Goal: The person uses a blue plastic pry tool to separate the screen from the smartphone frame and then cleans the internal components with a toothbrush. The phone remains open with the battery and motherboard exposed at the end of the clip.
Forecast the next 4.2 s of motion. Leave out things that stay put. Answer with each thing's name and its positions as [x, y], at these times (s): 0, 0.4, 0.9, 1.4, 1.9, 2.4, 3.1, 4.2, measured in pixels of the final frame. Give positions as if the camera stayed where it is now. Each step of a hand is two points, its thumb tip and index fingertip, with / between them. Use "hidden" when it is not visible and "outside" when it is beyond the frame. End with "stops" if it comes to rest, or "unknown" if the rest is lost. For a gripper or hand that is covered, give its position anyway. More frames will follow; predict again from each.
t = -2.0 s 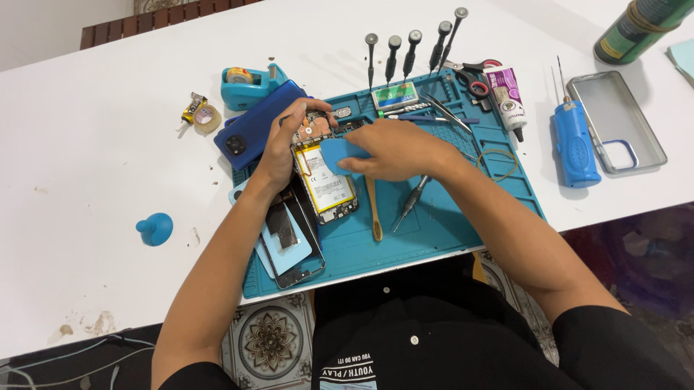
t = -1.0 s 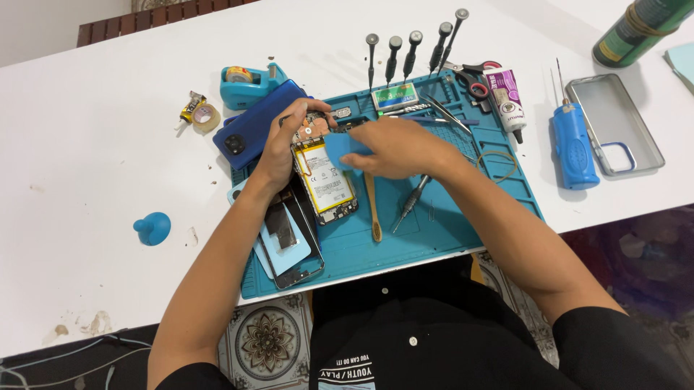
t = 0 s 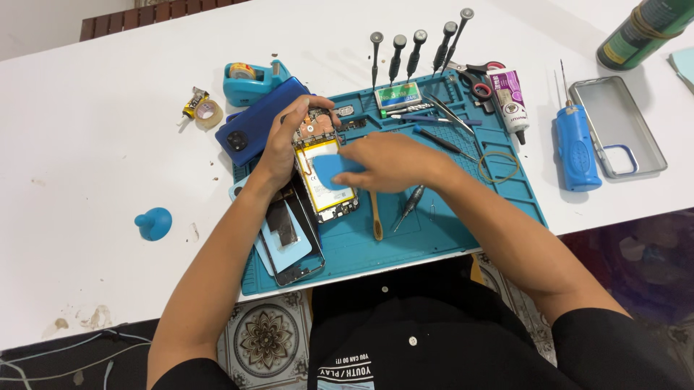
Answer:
blue plastic pry card: [334, 170] [340, 162] [343, 153] [341, 156] [339, 159] [341, 153] [343, 155] [330, 187]
right hand: [338, 183]/[351, 172] [342, 176]/[361, 170] [348, 166]/[371, 159] [346, 168]/[366, 162] [344, 171]/[361, 164] [346, 167]/[361, 159] [347, 169]/[361, 166] [339, 201]/[346, 189]

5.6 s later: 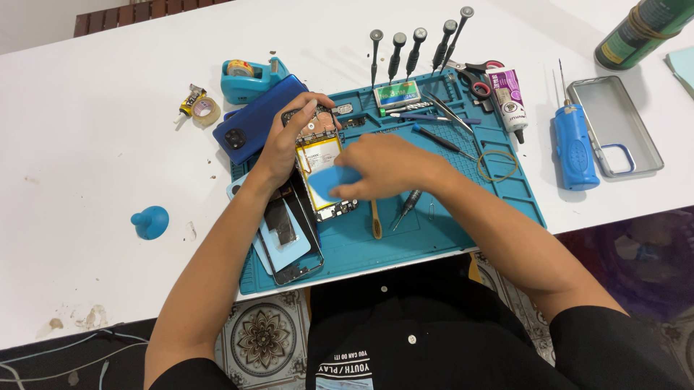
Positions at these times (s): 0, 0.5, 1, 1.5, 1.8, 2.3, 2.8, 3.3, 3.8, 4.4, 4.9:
blue plastic pry card: [332, 181] [338, 170] [339, 158] [341, 145] [337, 152] [341, 132] [345, 132] [348, 133] [346, 133] [332, 155] [350, 106]
right hand: [336, 196]/[360, 184] [339, 192]/[353, 168] [341, 178]/[358, 153] [340, 164]/[355, 135] [337, 170]/[365, 159] [334, 140]/[343, 111] [342, 138]/[364, 125] [345, 140]/[364, 121] [342, 139]/[359, 117] [332, 167]/[354, 157] [346, 110]/[359, 103]

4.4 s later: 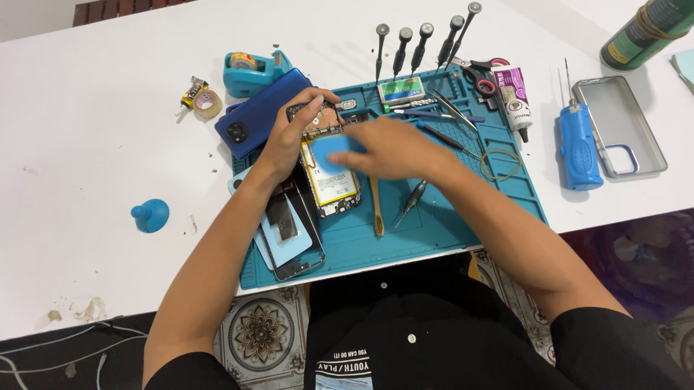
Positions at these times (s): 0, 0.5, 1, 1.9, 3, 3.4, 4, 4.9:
blue plastic pry card: [334, 151] [353, 101] [342, 120] [321, 141] [323, 138] [328, 144] [326, 147] [327, 153]
left hand: [318, 102]/[336, 103] [309, 94]/[340, 96] [305, 92]/[345, 106] [298, 93]/[346, 109] [282, 87]/[341, 109] [284, 84]/[343, 108] [286, 84]/[342, 107] [291, 86]/[342, 108]
right hand: [334, 162]/[356, 153] [349, 106]/[362, 98] [341, 127]/[344, 112] [326, 148]/[329, 134] [321, 148]/[331, 134] [325, 153]/[327, 131] [323, 154]/[329, 141] [326, 163]/[339, 161]

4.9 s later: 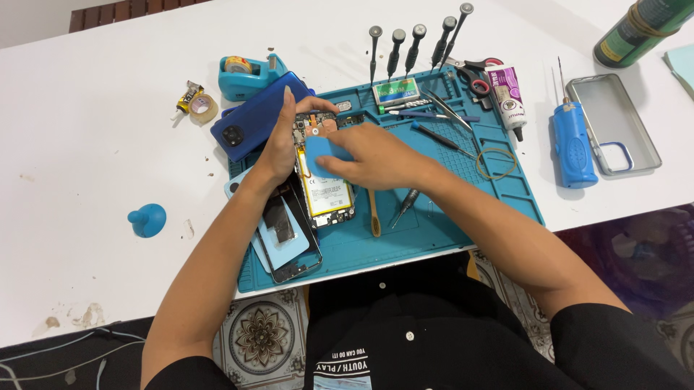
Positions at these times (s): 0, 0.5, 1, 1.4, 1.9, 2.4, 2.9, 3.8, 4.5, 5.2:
blue plastic pry card: [323, 155] [325, 175] [325, 179] [326, 194] [360, 149] [360, 154] [328, 171] [334, 156] [342, 144] [341, 125]
left hand: [286, 89]/[338, 110] [288, 88]/[338, 110] [290, 89]/[337, 111] [289, 88]/[338, 111] [298, 92]/[339, 111] [303, 94]/[341, 113] [304, 96]/[341, 114] [298, 94]/[341, 112] [305, 95]/[342, 112] [305, 95]/[344, 109]
right hand: [323, 164]/[336, 163] [322, 183]/[354, 179] [324, 188]/[356, 187] [325, 204]/[359, 198] [357, 158]/[388, 153] [361, 160]/[387, 157] [326, 178]/[356, 178] [331, 165]/[354, 164] [333, 154]/[360, 153] [334, 133]/[341, 119]

